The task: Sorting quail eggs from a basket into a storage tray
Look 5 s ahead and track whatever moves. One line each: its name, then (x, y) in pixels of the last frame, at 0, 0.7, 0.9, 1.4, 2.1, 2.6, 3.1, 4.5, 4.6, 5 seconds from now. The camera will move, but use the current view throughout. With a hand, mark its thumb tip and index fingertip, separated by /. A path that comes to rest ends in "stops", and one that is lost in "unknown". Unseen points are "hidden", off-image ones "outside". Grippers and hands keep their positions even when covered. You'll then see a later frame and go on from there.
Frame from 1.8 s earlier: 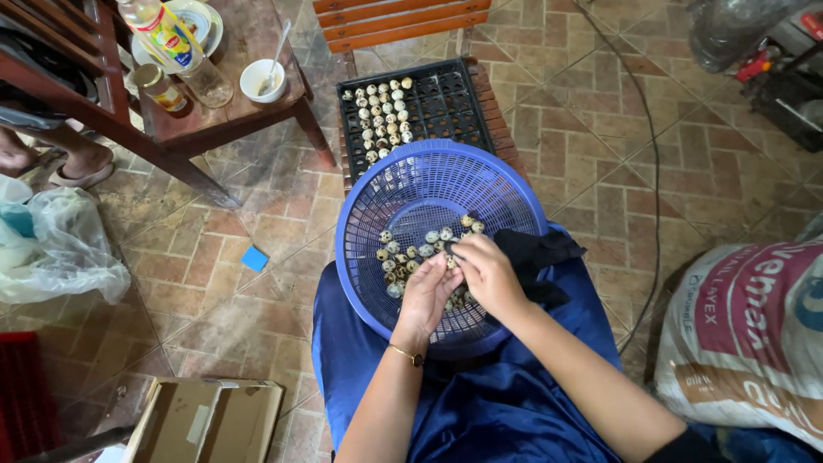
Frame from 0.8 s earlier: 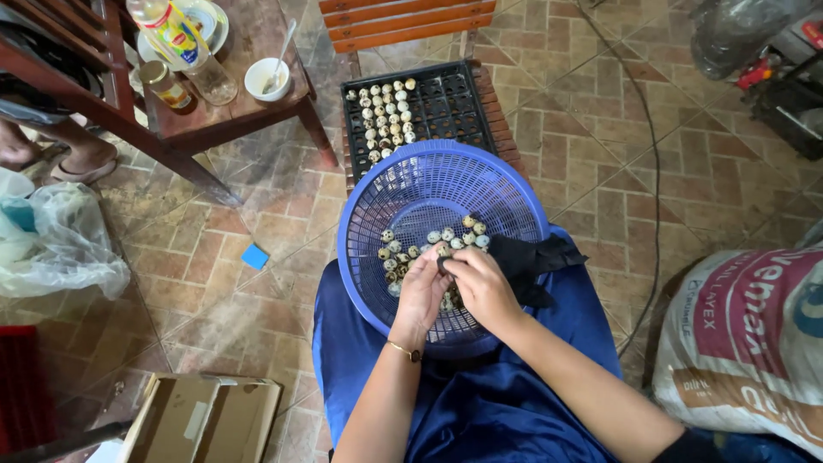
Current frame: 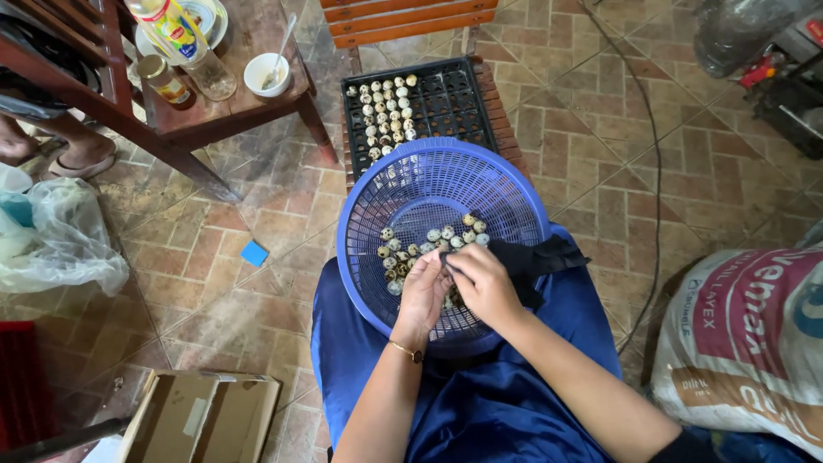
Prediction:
right hand: (451, 269)/(442, 260) (456, 263)/(453, 255) (454, 255)/(451, 247) (453, 259)/(452, 252) (455, 252)/(450, 245) (458, 264)/(452, 258) (456, 267)/(449, 259) (456, 256)/(451, 248) stops

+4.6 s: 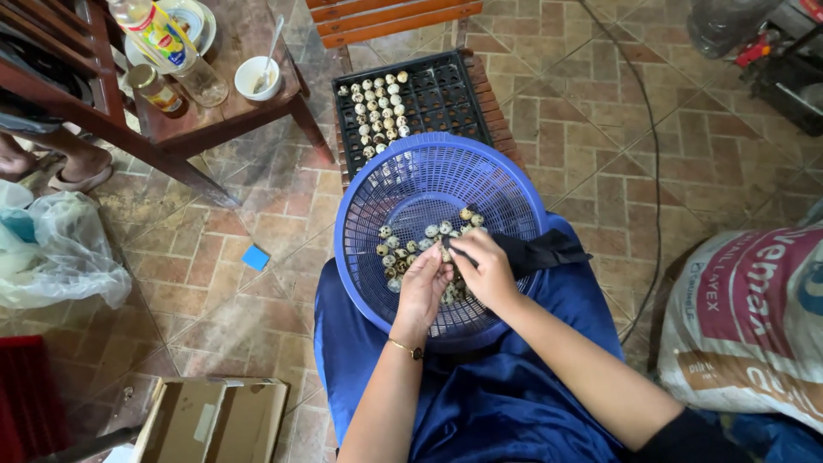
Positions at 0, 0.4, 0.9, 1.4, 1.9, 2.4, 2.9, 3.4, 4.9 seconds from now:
right hand: (452, 251)/(448, 243) (451, 253)/(445, 246) (450, 263)/(443, 256) (450, 260)/(442, 251) (455, 249)/(447, 242) (448, 261)/(441, 252) (446, 268)/(437, 258) (449, 256)/(442, 246) (449, 264)/(435, 257)

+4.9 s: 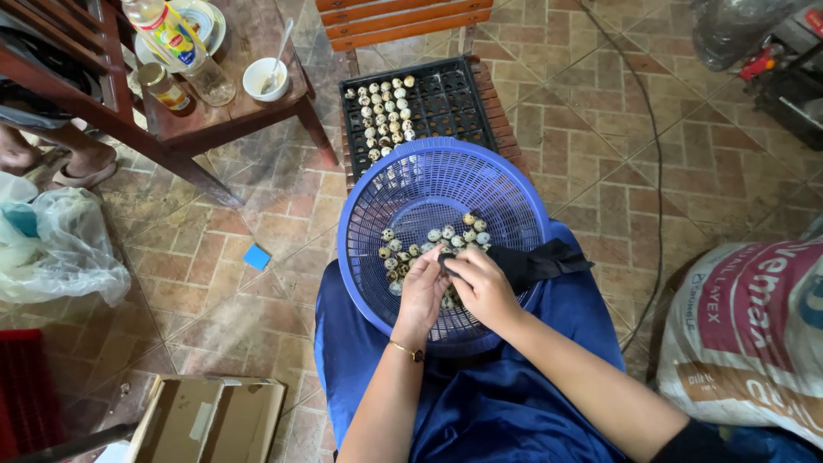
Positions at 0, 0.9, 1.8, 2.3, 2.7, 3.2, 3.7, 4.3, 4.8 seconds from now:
right hand: (453, 270)/(439, 262) (459, 254)/(451, 246) (460, 254)/(453, 247) (458, 256)/(452, 247) (455, 265)/(446, 251) (455, 265)/(445, 255) (456, 265)/(444, 258) (457, 265)/(447, 255) (451, 272)/(438, 261)

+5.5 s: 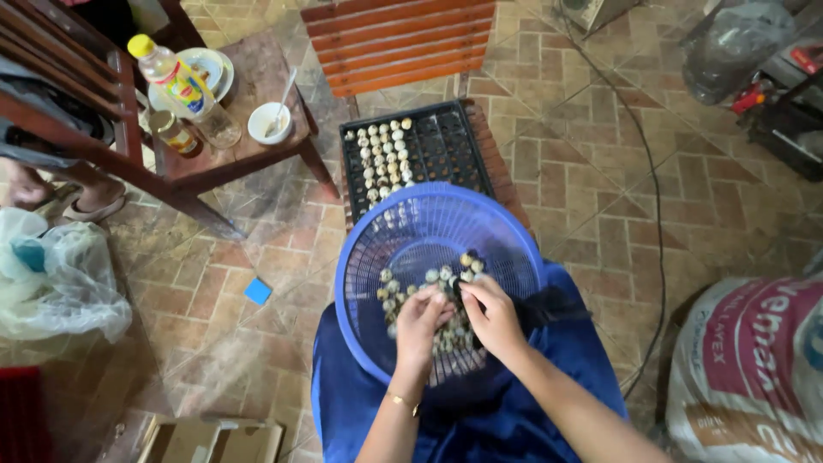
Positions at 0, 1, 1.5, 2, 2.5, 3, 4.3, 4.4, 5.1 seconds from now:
black cloth: (535, 310) (557, 377) (566, 307) (558, 270) (538, 259) (538, 264) stops
speckled quail egg: (444, 293) (427, 166) (419, 105) stops
speckled quail egg: hidden hidden hidden (439, 247) (452, 259) stops
left hand: (441, 296)/(437, 287) (388, 143)/(396, 138) (474, 235)/(467, 241) (447, 253)/(442, 244) (447, 254)/(455, 251) (445, 260)/(454, 255) (446, 259)/(454, 251) (448, 260)/(455, 252) (444, 259)/(450, 248)
right hand: (465, 292)/(458, 284) (476, 365)/(472, 372) (499, 284)/(496, 279) (494, 247)/(490, 241) (468, 268)/(456, 260) (461, 270)/(447, 264) (462, 265)/(451, 254) (465, 255)/(457, 245) (463, 276)/(451, 265)

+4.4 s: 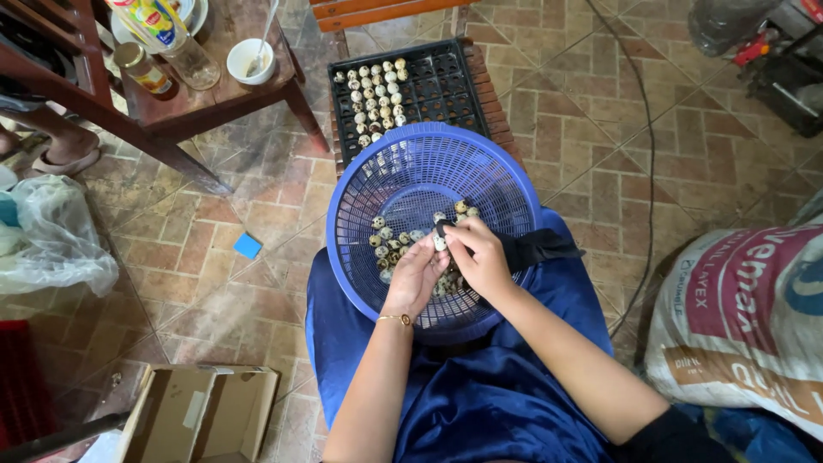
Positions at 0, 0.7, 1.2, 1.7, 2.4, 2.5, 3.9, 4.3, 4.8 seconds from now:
right hand: (449, 238)/(441, 227) (447, 259)/(435, 248) (446, 255)/(435, 242) (445, 261)/(431, 249) (449, 252)/(437, 241) (443, 259)/(429, 249) (448, 246)/(436, 236) (446, 249)/(434, 238) (453, 246)/(446, 235)

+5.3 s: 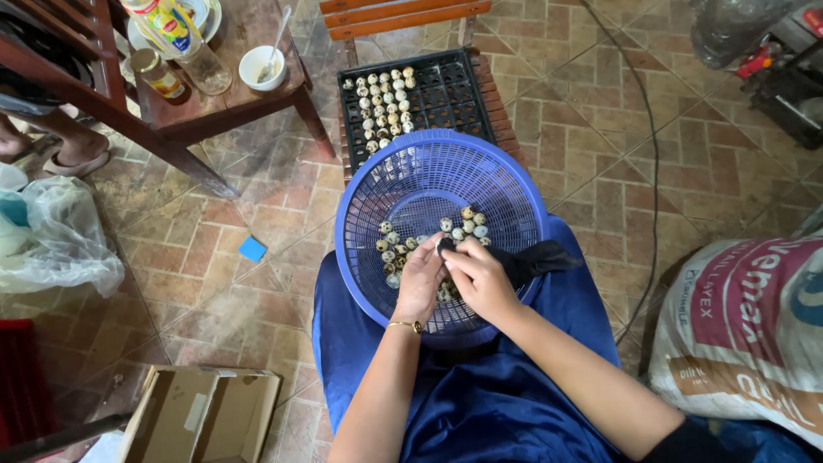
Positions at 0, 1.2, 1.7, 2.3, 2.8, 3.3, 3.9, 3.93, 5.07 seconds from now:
black cloth: (526, 261) (505, 251) (502, 254) stops

